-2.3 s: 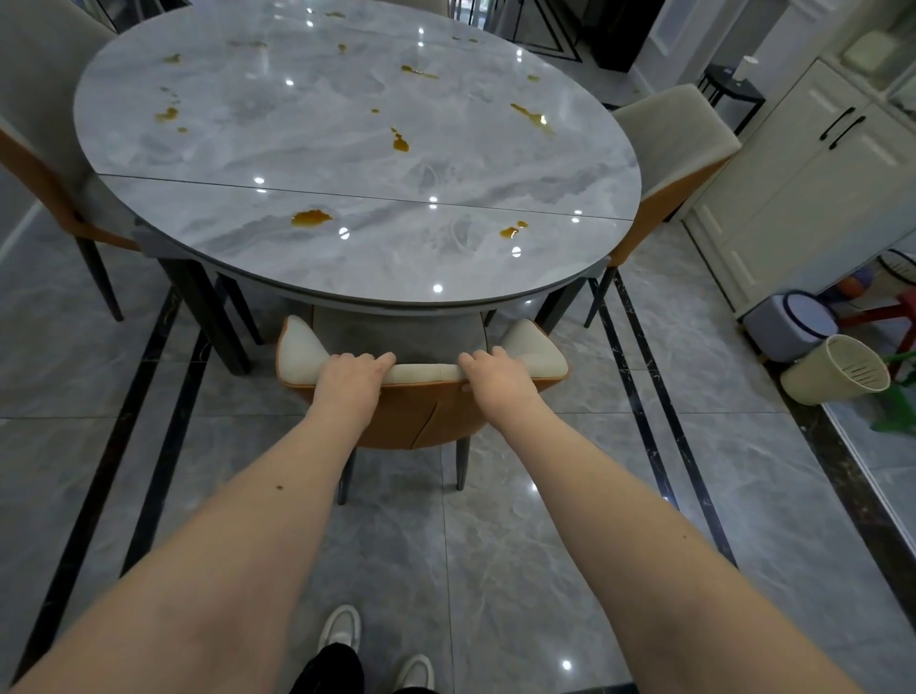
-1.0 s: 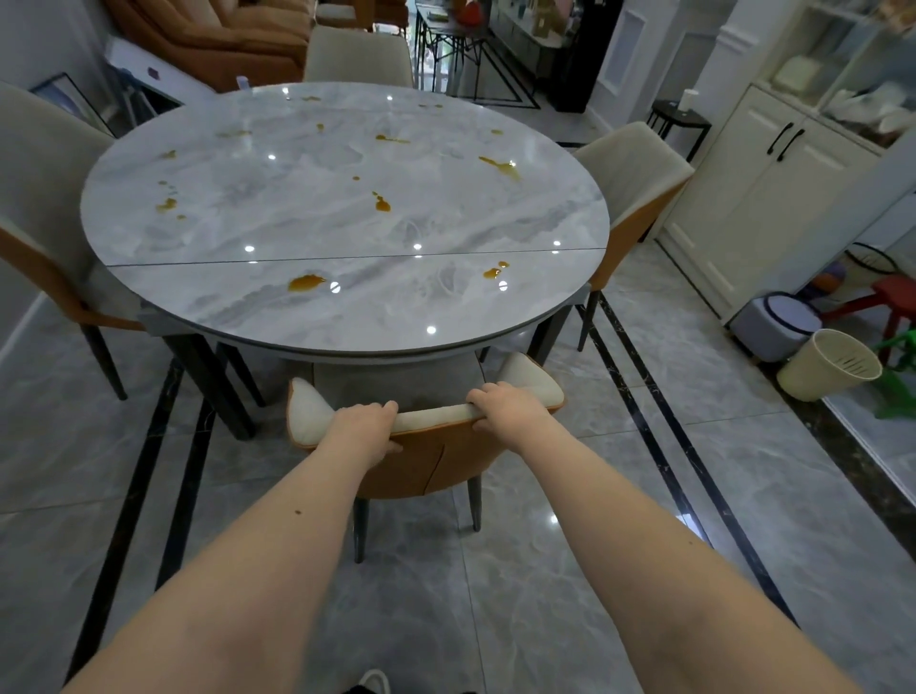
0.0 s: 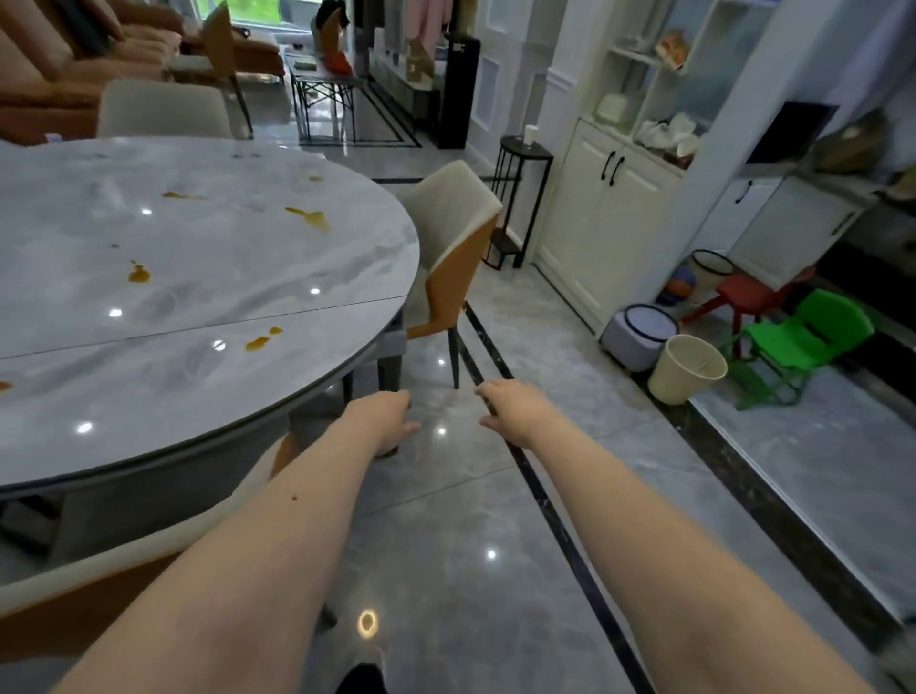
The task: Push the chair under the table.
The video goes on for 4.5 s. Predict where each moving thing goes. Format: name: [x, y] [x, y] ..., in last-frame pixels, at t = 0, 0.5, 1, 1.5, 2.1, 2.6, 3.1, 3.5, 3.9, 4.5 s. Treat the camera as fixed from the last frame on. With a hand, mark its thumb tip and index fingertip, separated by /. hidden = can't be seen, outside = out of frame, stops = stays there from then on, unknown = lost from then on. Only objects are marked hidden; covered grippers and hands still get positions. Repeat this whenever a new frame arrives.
cream and orange dining chair: [451, 250] [451, 250] [451, 250] [451, 250] [444, 225] [449, 234] [448, 233] [446, 232] [449, 229] [450, 224]
left hand: [420, 421]/[407, 403] [487, 281]/[477, 278] [518, 220]/[507, 218] [501, 192]/[490, 196] [493, 178]/[470, 207] [489, 201]/[472, 202] stops
right hand: [478, 415]/[475, 386] [527, 276]/[523, 257] [543, 213]/[534, 196] [521, 178]/[500, 167] [483, 177]/[465, 177] [475, 175]/[465, 180] [472, 179]/[461, 184] stops

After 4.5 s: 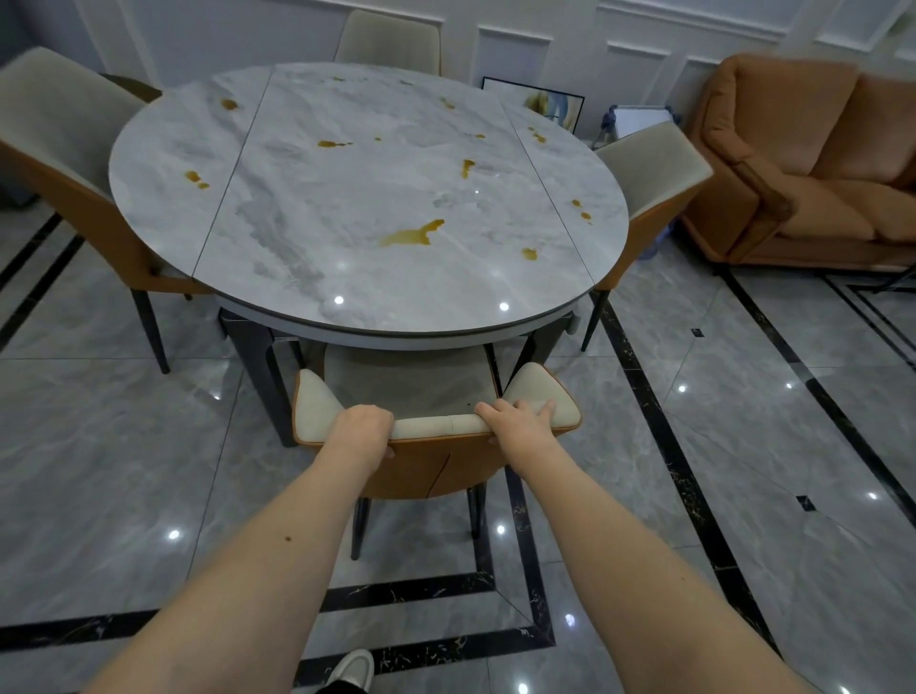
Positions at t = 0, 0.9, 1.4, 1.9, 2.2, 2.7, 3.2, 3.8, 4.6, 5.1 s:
cream and orange dining chair: [434, 429] [431, 430] [431, 432] [434, 433] [798, 89] stops
cream and orange dining chair: [654, 186] [654, 186] [654, 186] [654, 186] [654, 186] [654, 186] [654, 186] [654, 186] [657, 167] [651, 179]
left hand: [392, 444]/[383, 424] [387, 439]/[383, 423] [385, 443]/[381, 425] [439, 449]/[422, 415] [545, 392]/[529, 371] [710, 338]/[686, 330] [741, 255]/[723, 255] [737, 172]/[722, 169] [698, 145]/[674, 162] [698, 134]/[674, 166]
right hand: [497, 441]/[477, 409] [500, 443]/[479, 411] [497, 445]/[478, 411] [497, 437]/[490, 407] [585, 411]/[591, 378] [778, 363]/[773, 337] [784, 260]/[778, 240] [763, 180]/[753, 164] [693, 152]/[671, 145] [685, 158]/[667, 159]

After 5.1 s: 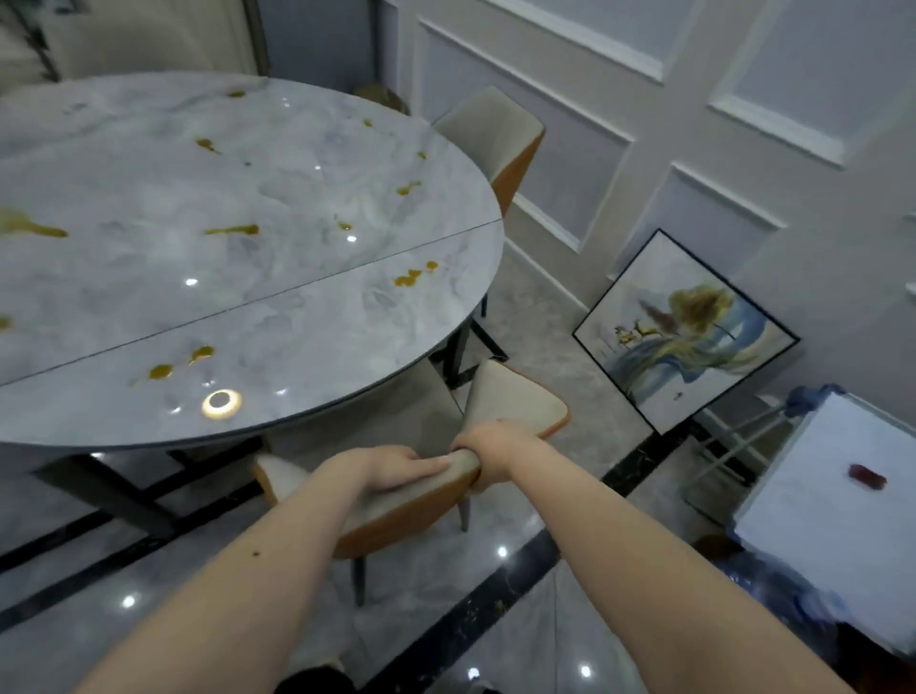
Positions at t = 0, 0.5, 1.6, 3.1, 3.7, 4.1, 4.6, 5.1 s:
cream and orange dining chair: [415, 458] [430, 469] [437, 470] [447, 473] stops
left hand: [460, 456]/[424, 474] [418, 510]/[385, 490] [418, 520]/[390, 499] [428, 517]/[400, 502] stops
right hand: [467, 486]/[451, 452] [500, 460]/[477, 446] [506, 461]/[485, 440] [515, 448]/[500, 444] [511, 445]/[493, 435] stops

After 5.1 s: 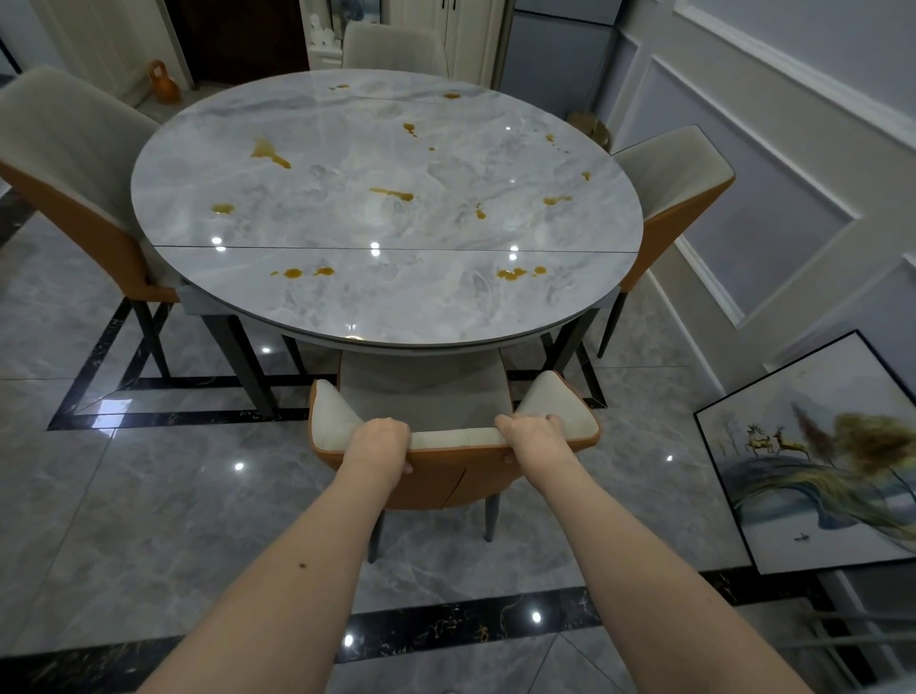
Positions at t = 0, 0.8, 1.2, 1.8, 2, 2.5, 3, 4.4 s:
cream and orange dining chair: [452, 439] [455, 433] [816, 48] stops
cream and orange dining chair: [673, 193] [673, 193] [673, 193] [673, 193] [673, 193] [673, 193] [682, 165] [656, 198]
left hand: [409, 460]/[394, 439] [543, 416]/[520, 419] [698, 363]/[672, 359] [752, 255]/[732, 256] [764, 216]/[746, 217] [764, 172]/[747, 170] [734, 149]/[715, 155] [714, 163]/[698, 169]
right hand: [514, 443]/[503, 428] [566, 432]/[568, 402] [755, 376]/[750, 347] [806, 263]/[797, 244] [806, 224]/[798, 206] [793, 176]/[780, 162] [745, 145]/[729, 131] [705, 161]/[688, 162]

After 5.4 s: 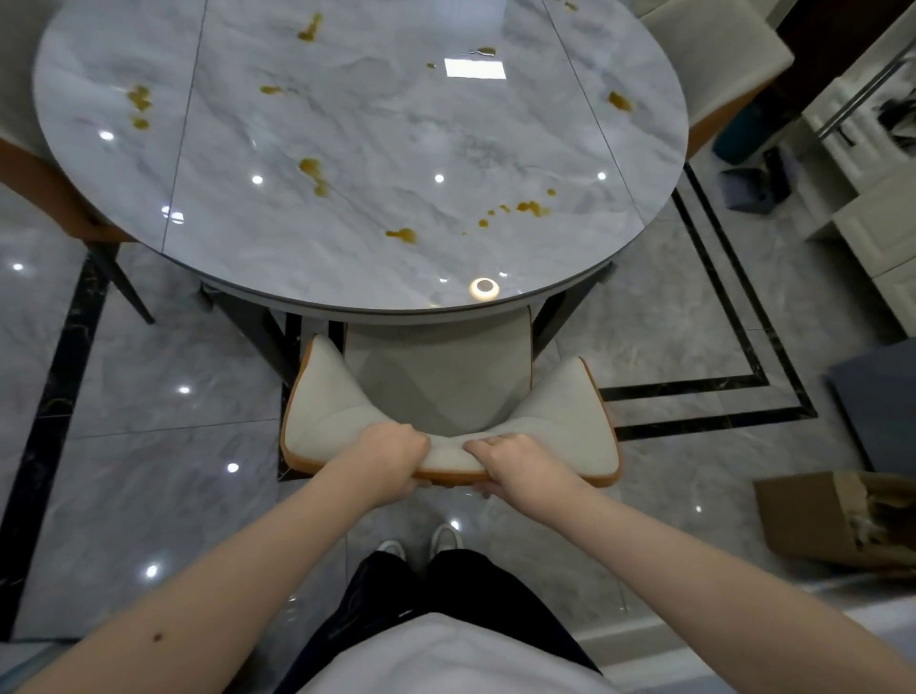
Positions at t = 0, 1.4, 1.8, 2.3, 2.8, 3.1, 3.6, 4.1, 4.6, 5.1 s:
left hand: [430, 473]/[419, 446] [447, 489]/[432, 461] [444, 491]/[427, 461] [437, 487]/[424, 459] [439, 487]/[421, 456] [442, 479]/[428, 450] [442, 469]/[426, 439] [443, 465]/[426, 435] [451, 464]/[431, 441] [417, 478]/[415, 437]
right hand: [469, 479]/[465, 445] [484, 475]/[469, 448] [476, 476]/[464, 453] [470, 478]/[461, 452] [470, 474]/[463, 448] [473, 467]/[458, 436] [471, 458]/[463, 426] [472, 456]/[465, 426] [479, 457]/[464, 426] [513, 470]/[497, 422]

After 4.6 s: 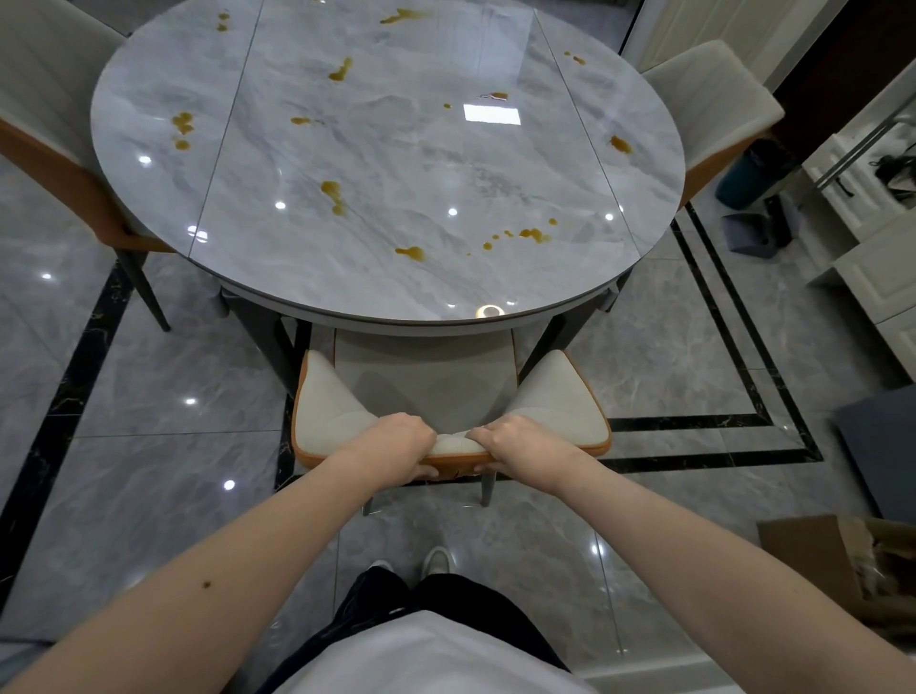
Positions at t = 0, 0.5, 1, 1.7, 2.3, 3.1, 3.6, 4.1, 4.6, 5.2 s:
cream and orange dining chair: [711, 116] [711, 116] [711, 116] [711, 116] [711, 116] [711, 116] [711, 116] [711, 116] [731, 105] [684, 127]
cream and orange dining chair: [447, 432] [447, 436] [448, 435] [447, 435] [447, 434] [583, 406] hidden hidden hidden hidden
left hand: [442, 464]/[425, 442] [409, 475]/[410, 437] [411, 466]/[408, 441] [412, 469]/[410, 441] [434, 475]/[431, 431] [742, 303]/[729, 280] [845, 214]/[831, 197] [844, 121]/[831, 110] [816, 90]/[787, 80] [761, 98]/[743, 98]
right hand: [470, 459]/[458, 429] [502, 473]/[489, 427] [504, 460]/[493, 426] [506, 461]/[493, 427] [508, 469]/[499, 425] [786, 322]/[780, 288] [892, 225]/[889, 195] [871, 117]/[864, 93] [814, 80]/[795, 60] [742, 75]/[725, 78]

